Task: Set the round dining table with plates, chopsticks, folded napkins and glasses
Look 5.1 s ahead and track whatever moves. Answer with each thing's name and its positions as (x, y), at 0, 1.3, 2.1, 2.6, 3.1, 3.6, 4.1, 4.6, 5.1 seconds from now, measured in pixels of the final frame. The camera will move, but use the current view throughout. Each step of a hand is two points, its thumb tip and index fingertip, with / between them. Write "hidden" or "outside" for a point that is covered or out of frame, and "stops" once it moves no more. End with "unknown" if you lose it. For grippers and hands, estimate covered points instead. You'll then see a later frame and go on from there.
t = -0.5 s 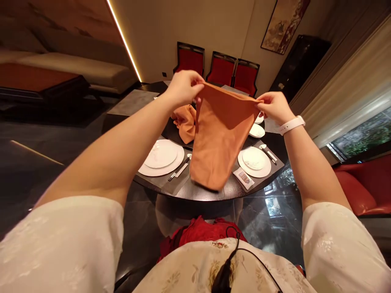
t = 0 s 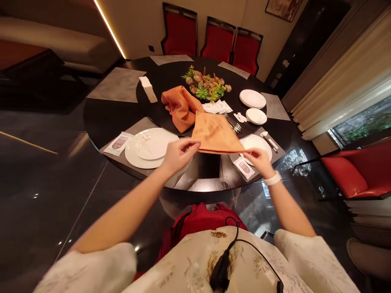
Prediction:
orange cloth napkin: (215, 134) (213, 160) (212, 159) (213, 158) (214, 167) (212, 168) (214, 170) (212, 174) (212, 170)
left hand: (198, 145)/(199, 146) (195, 189)/(197, 188) (199, 179)/(191, 165) (195, 177)/(198, 171) (196, 184)/(197, 179) (199, 177)/(193, 169) (193, 181)/(197, 174) (196, 183)/(197, 175) (199, 175)/(202, 174)
right hand: (243, 153)/(243, 154) (230, 189)/(229, 189) (229, 175)/(229, 166) (230, 179)/(228, 178) (230, 182)/(231, 182) (228, 179)/(230, 175) (230, 184)/(227, 182) (230, 180)/(231, 178) (224, 177)/(223, 179)

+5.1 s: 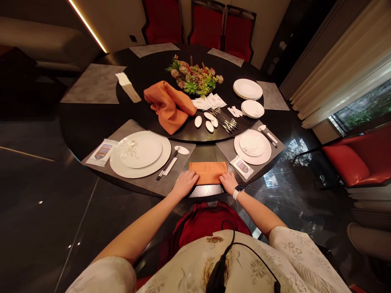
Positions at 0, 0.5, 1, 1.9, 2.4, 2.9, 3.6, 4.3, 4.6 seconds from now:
orange cloth napkin: (208, 173) (207, 172) (203, 189) (205, 190) (193, 181) (199, 178) (201, 179) (210, 178) (211, 175)
left hand: (194, 180)/(197, 178) (200, 186)/(198, 182) (188, 176)/(190, 166) (203, 181)/(207, 177) (201, 178)/(205, 173) (202, 180)/(202, 175) (193, 177)/(194, 175) (208, 191)/(212, 190) (208, 181)/(208, 183)
right hand: (222, 179)/(220, 181) (220, 177)/(217, 178) (221, 188)/(212, 176) (217, 189)/(213, 188) (198, 179)/(196, 179) (208, 174)/(211, 175) (206, 175)/(201, 170) (218, 185)/(212, 177) (217, 180)/(214, 176)

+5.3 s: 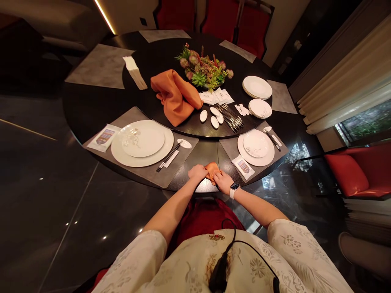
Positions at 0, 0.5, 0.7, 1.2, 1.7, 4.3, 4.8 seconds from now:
orange cloth napkin: (211, 172) (210, 181) (224, 184) (267, 148) (260, 143) (258, 146) (258, 146)
orange cloth napkin: (175, 96) (175, 96) (175, 96) (175, 96) (175, 96) (176, 61) outside
left hand: (207, 172)/(205, 174) (202, 167)/(207, 166) (220, 166)/(222, 172) (252, 145)/(251, 150) (249, 140)/(248, 143) outside unknown
right hand: (217, 182)/(213, 177) (215, 185)/(213, 177) (230, 187)/(226, 181) (267, 149)/(266, 149) (264, 135)/(262, 141) (281, 181)/(280, 183) unknown

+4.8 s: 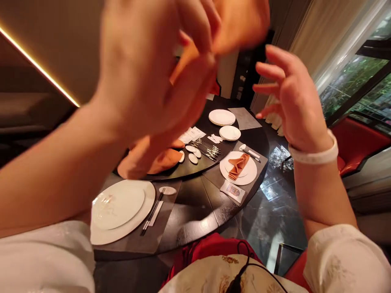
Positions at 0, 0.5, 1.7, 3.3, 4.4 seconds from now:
orange cloth napkin: (199, 73) (328, 245) (272, 260) (223, 234) (185, 150)
left hand: (193, 63)/(208, 74) (344, 214)/(317, 181) (275, 264)/(259, 275) (187, 261)/(180, 253) unknown
right hand: (270, 82)/(255, 65) (343, 212)/(327, 212) (290, 250)/(295, 262) (281, 186)/(284, 190) (233, 137)/(244, 145)

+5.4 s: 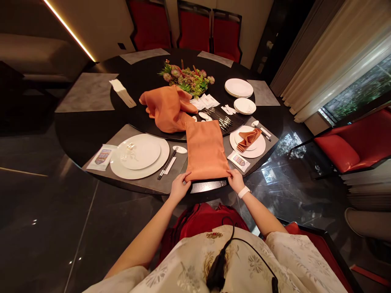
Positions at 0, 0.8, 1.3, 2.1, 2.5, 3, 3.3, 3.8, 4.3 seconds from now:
orange cloth napkin: (206, 151) (207, 155) (206, 153) (205, 163) (204, 163) (206, 166) (208, 174) (207, 169) (207, 168)
left hand: (190, 181)/(190, 173) (191, 178)/(186, 174) (189, 177)/(189, 166) (192, 180)/(186, 176) (192, 179)/(183, 172) (187, 182)/(189, 174) (191, 192)/(193, 185) (192, 176)/(192, 173) (199, 182)/(198, 180)
right hand: (230, 178)/(226, 172) (227, 174)/(229, 172) (227, 171)/(225, 165) (226, 175)/(228, 173) (226, 174)/(226, 169) (226, 176)/(225, 178) (229, 183)/(228, 182) (224, 172)/(223, 174) (220, 171)/(219, 173)

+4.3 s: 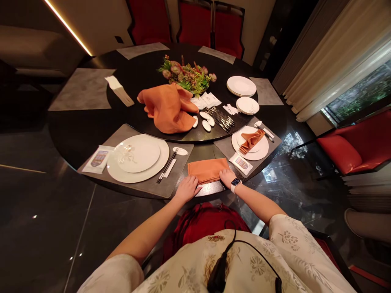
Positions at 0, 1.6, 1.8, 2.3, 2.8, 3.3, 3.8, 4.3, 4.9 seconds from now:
orange cloth napkin: (208, 170) (190, 181) (193, 180) (194, 183) (194, 176) (207, 178) (208, 174) (207, 174) (205, 171)
right hand: (222, 174)/(220, 175) (195, 177)/(196, 178) (202, 172)/(204, 176) (201, 175)/(195, 168) (200, 172)/(197, 167) (213, 186)/(211, 176) (217, 181)/(213, 178) (213, 181)/(211, 178) (207, 180)/(208, 178)

